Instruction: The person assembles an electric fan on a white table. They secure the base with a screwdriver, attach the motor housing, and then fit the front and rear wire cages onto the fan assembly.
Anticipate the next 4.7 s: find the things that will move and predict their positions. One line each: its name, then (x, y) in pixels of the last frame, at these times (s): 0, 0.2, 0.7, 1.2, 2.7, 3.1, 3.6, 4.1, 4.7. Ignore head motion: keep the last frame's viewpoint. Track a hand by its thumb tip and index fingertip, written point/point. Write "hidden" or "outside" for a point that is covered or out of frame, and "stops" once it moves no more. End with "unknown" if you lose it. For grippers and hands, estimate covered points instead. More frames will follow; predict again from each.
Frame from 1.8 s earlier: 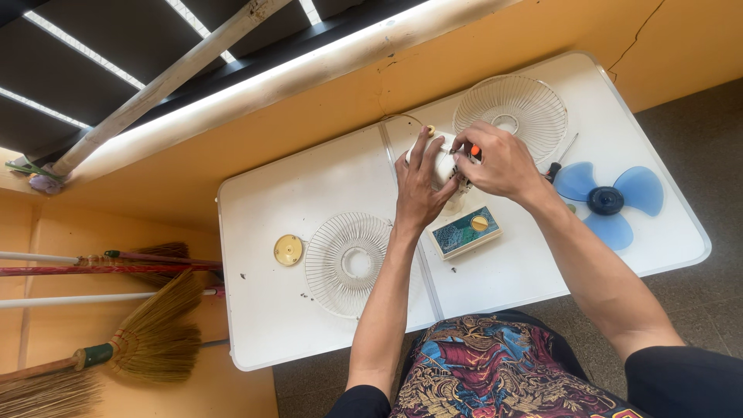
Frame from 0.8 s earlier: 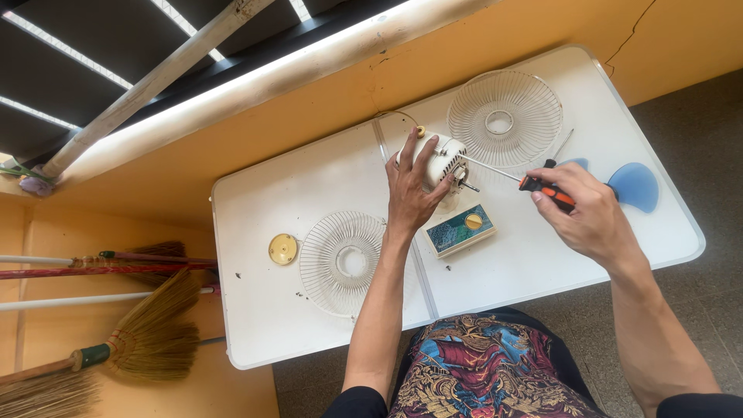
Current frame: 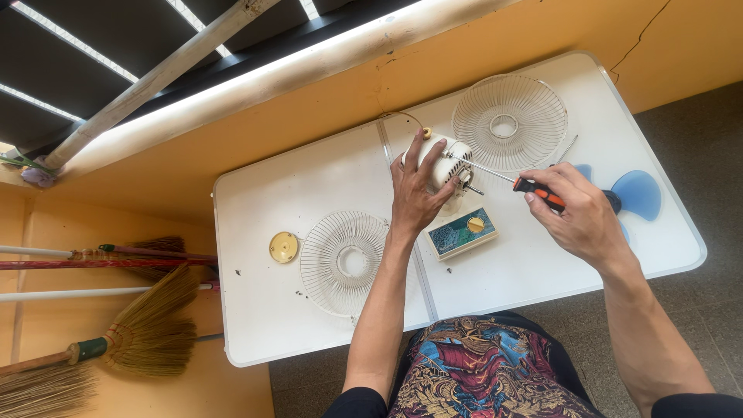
right hand: (527, 197)/(524, 175) (527, 197)/(525, 175) (526, 194)/(525, 172) (529, 196)/(542, 179) (549, 203)/(556, 185) (545, 205)/(551, 180) (533, 217)/(549, 180) (531, 213)/(555, 184) (529, 213)/(544, 190)

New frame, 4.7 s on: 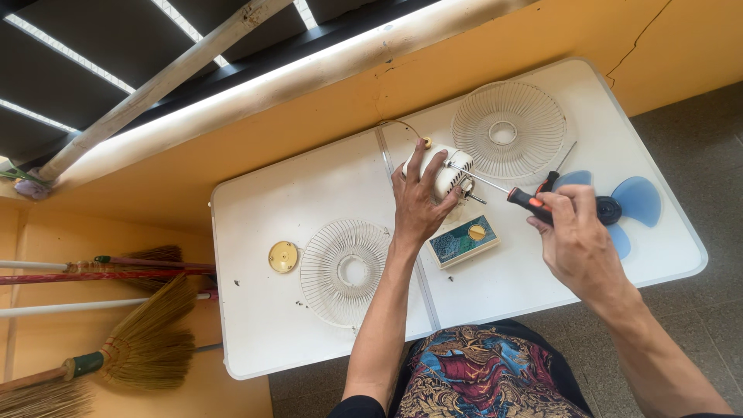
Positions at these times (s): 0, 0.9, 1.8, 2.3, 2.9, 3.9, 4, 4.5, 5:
black and orange screwdriver: (514, 195) (513, 184) (507, 188) (513, 198) (510, 288) (478, 304) (473, 306) (453, 310) (446, 311)
left hand: (459, 191)/(445, 157) (458, 188)/(443, 156) (454, 184)/(440, 155) (458, 195)/(433, 153) (442, 287)/(446, 275) (437, 257)/(444, 254) (437, 260)/(444, 257) (426, 263)/(434, 261) (419, 264)/(428, 263)
right hand: (533, 219)/(548, 196) (529, 205)/(542, 186) (514, 204)/(531, 195) (523, 204)/(513, 203) (517, 301)/(513, 287) (479, 318)/(484, 304) (474, 319)/(479, 304) (454, 321)/(460, 308) (445, 323)/(452, 310)

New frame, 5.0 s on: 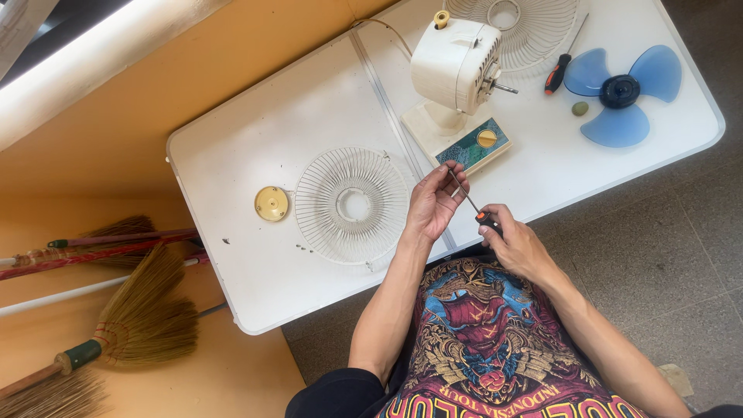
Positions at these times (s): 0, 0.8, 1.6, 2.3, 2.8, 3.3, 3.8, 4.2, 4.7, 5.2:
black and orange screwdriver: (479, 215) (483, 206) (473, 199) (450, 192) (442, 177) (436, 171) (429, 158) (416, 155) (411, 146) (411, 140)
left hand: (442, 168)/(452, 165) (457, 151)/(464, 149) (476, 135)/(482, 131) (463, 128)/(470, 126) (462, 119)/(468, 117) (465, 107)/(471, 110) (419, 121)/(425, 122) (392, 152)/(406, 173) (391, 156)/(393, 155) (390, 157)/(381, 145)
right hand: (482, 227)/(485, 213) (482, 219)/(489, 204) (470, 210)/(469, 196) (447, 197)/(442, 189) (438, 184)/(435, 177) (435, 169)/(430, 163) (426, 160)/(421, 156) (418, 157)/(413, 149) (490, 95)/(486, 78) (485, 98)/(478, 90)

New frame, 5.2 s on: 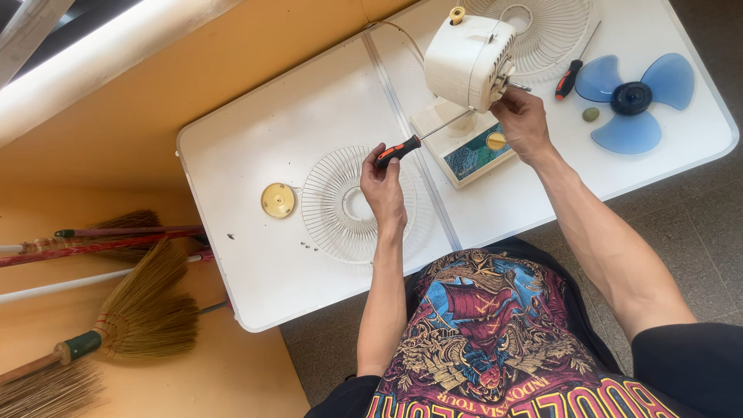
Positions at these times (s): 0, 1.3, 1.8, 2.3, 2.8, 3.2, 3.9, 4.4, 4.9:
black and orange screwdriver: (414, 142) (417, 140) (415, 140) (418, 143) (418, 145) (419, 150) (421, 150) stops
left hand: (392, 158)/(384, 145) (394, 159)/(378, 152) (383, 157)/(383, 151) (387, 155)/(388, 156) (391, 157)/(387, 154) (396, 159)/(397, 154) (395, 163)/(395, 158) (403, 171)/(398, 158) (397, 167)/(409, 163)
right hand: (491, 103)/(484, 94) (452, 116)/(448, 126) (449, 119)/(450, 120) (453, 120)/(451, 121) (457, 120)/(455, 122) (455, 121)/(451, 122) (456, 122)/(453, 122) stops

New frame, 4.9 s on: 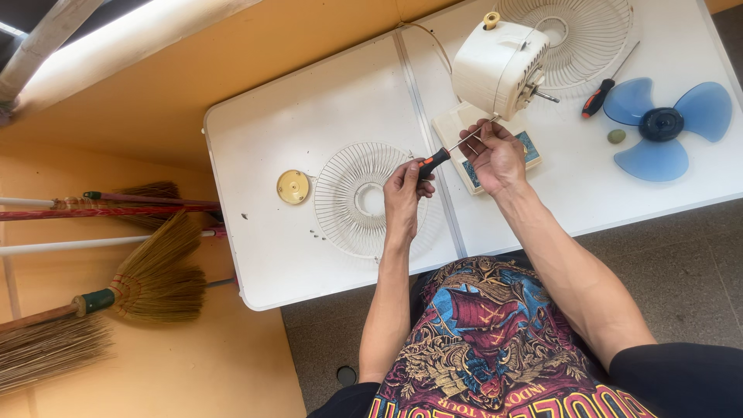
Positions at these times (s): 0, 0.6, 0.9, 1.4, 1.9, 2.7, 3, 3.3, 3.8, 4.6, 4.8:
left hand: (413, 164)/(426, 162) (420, 168)/(420, 159) (430, 172)/(425, 158) (417, 157)/(406, 142) (432, 167)/(416, 148) (427, 164)/(424, 152) (432, 170)/(432, 158) (429, 170)/(426, 152) (426, 158)/(428, 153) (427, 166)/(423, 147) (437, 166)/(430, 152)
right hand: (484, 124)/(480, 123) (522, 127)/(514, 121) (524, 128)/(515, 118) (522, 128)/(515, 118) (518, 127)/(518, 116) (520, 129)/(517, 121) (520, 129)/(520, 119) (520, 130)/(517, 120) stops

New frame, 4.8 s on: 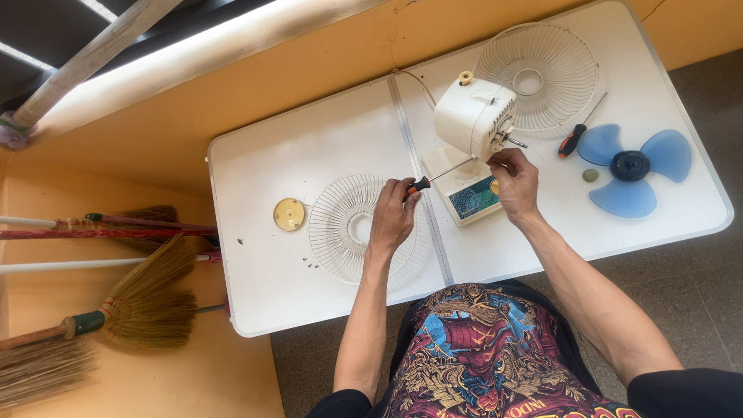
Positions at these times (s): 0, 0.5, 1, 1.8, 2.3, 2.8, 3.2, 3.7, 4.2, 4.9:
black and orange screwdriver: (425, 182) (453, 248) (470, 252) (446, 262) stops
white wire fan cage: (363, 229) (363, 229) (363, 229) (339, 241) (311, 246) (397, 179) (497, 174) (485, 167) (479, 164) (476, 168)
left hand: (420, 194)/(413, 180) (445, 259)/(443, 247) (463, 266)/(462, 254) (354, 285)/(356, 283) (330, 301)/(311, 293) (372, 274)/(348, 247) (448, 261)/(427, 234) (448, 244)/(427, 218) (448, 241)/(428, 216) (449, 244)/(428, 223)
right hand: (495, 167)/(491, 156) (536, 169)/(534, 157) (573, 183)/(573, 172) (514, 215)/(513, 202) (519, 209)/(519, 194) (574, 179)/(568, 133) (576, 168)/(572, 140) (546, 150)/(545, 134) (533, 139)/(531, 125) (525, 136)/(523, 125)

